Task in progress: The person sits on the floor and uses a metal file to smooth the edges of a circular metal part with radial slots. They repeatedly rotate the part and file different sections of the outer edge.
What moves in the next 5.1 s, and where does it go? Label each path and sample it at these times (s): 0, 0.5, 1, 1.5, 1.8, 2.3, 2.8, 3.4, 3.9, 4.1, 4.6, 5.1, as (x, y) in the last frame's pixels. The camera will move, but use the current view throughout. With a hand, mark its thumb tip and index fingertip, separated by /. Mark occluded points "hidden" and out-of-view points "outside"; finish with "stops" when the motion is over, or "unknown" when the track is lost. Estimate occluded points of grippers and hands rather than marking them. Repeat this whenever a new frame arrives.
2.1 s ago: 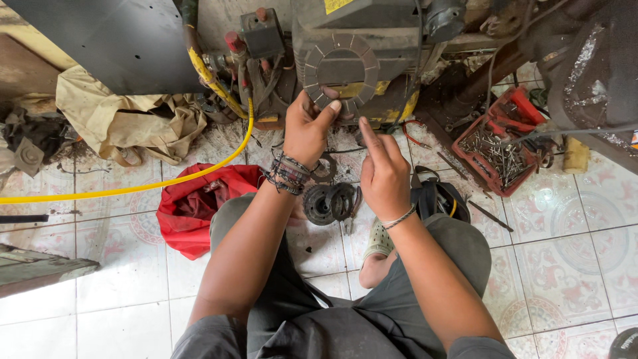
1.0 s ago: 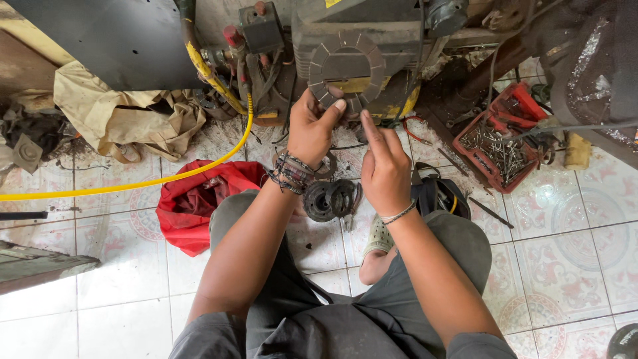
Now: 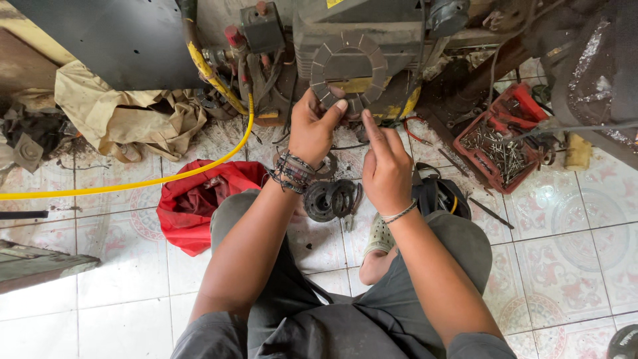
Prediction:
thin flat metal file blade: (363, 110) (363, 111) (364, 107) (379, 119) (387, 125) (384, 127) (377, 131) (363, 114) (363, 110) (363, 110) (360, 113) (362, 108)
right hand: (380, 144)/(366, 113) (380, 145)/(365, 117) (380, 142)/(367, 113) (387, 141)/(382, 112) (388, 140)/(393, 112) (384, 143)/(390, 108) (381, 147)/(382, 114) (380, 147)/(365, 116) stops

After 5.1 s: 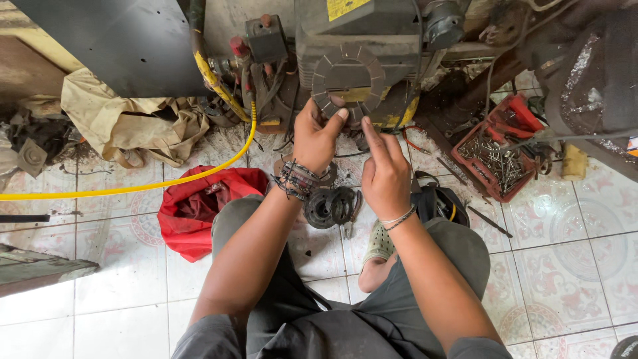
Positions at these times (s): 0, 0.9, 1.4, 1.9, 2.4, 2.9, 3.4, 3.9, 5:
thin flat metal file blade: (362, 115) (362, 117) (359, 117) (361, 115) (374, 120) (389, 137) (372, 132) (361, 122) (361, 119)
right hand: (380, 151)/(365, 118) (381, 151)/(365, 120) (379, 152)/(363, 121) (380, 150)/(364, 118) (384, 149)/(378, 118) (386, 151)/(399, 117) (380, 154)/(373, 125) (374, 155)/(366, 125) (376, 155)/(364, 122)

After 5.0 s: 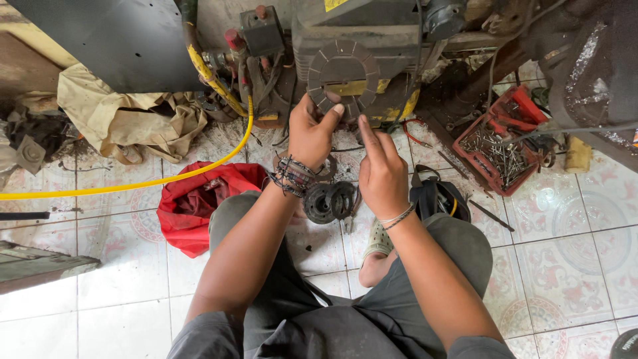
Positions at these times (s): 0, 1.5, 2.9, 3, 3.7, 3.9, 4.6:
thin flat metal file blade: (359, 114) (362, 109) (382, 127) (382, 127) (368, 132) (361, 118) (359, 117)
right hand: (375, 151)/(362, 117) (377, 146)/(364, 115) (382, 149)/(386, 117) (382, 148)/(387, 117) (377, 149)/(369, 119) (376, 149)/(365, 119) (376, 151)/(361, 120)

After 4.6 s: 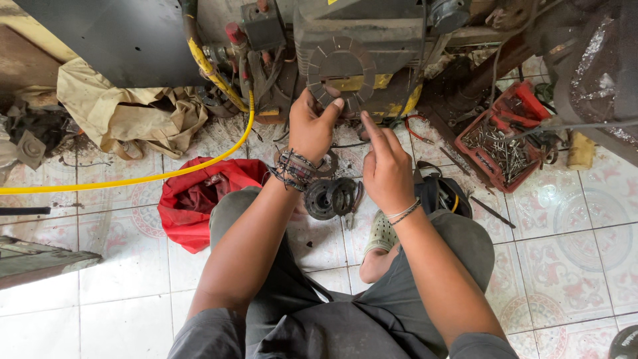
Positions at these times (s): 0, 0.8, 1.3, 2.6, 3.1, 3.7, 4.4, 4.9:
slotted metal ring disc: (340, 74) (339, 72) (336, 65) (353, 79) (352, 79) (341, 72) stops
thin flat metal file blade: (361, 112) (361, 113) (382, 124) (366, 107) (365, 107) (362, 114) stops
left hand: (336, 98)/(336, 93) (336, 99)/(336, 92) (334, 93)/(335, 86) (347, 107)/(346, 99) (345, 106)/(345, 99) (333, 97)/(333, 90) stops
right hand: (378, 146)/(363, 115) (379, 148)/(363, 116) (389, 145)/(384, 114) (382, 144)/(370, 113) (382, 145)/(369, 113) (379, 148)/(365, 117) stops

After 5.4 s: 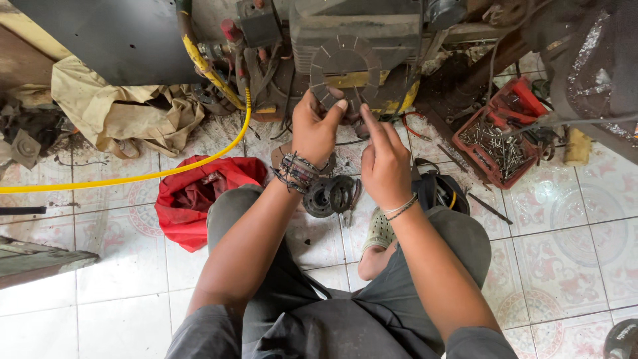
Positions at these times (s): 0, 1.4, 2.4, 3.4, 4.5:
thin flat metal file blade: (359, 103) (361, 105) (396, 114) (392, 112) (364, 109)
right hand: (377, 140)/(365, 108) (379, 140)/(363, 109) (395, 133)/(401, 100) (392, 130)/(398, 98) (376, 136)/(364, 106)

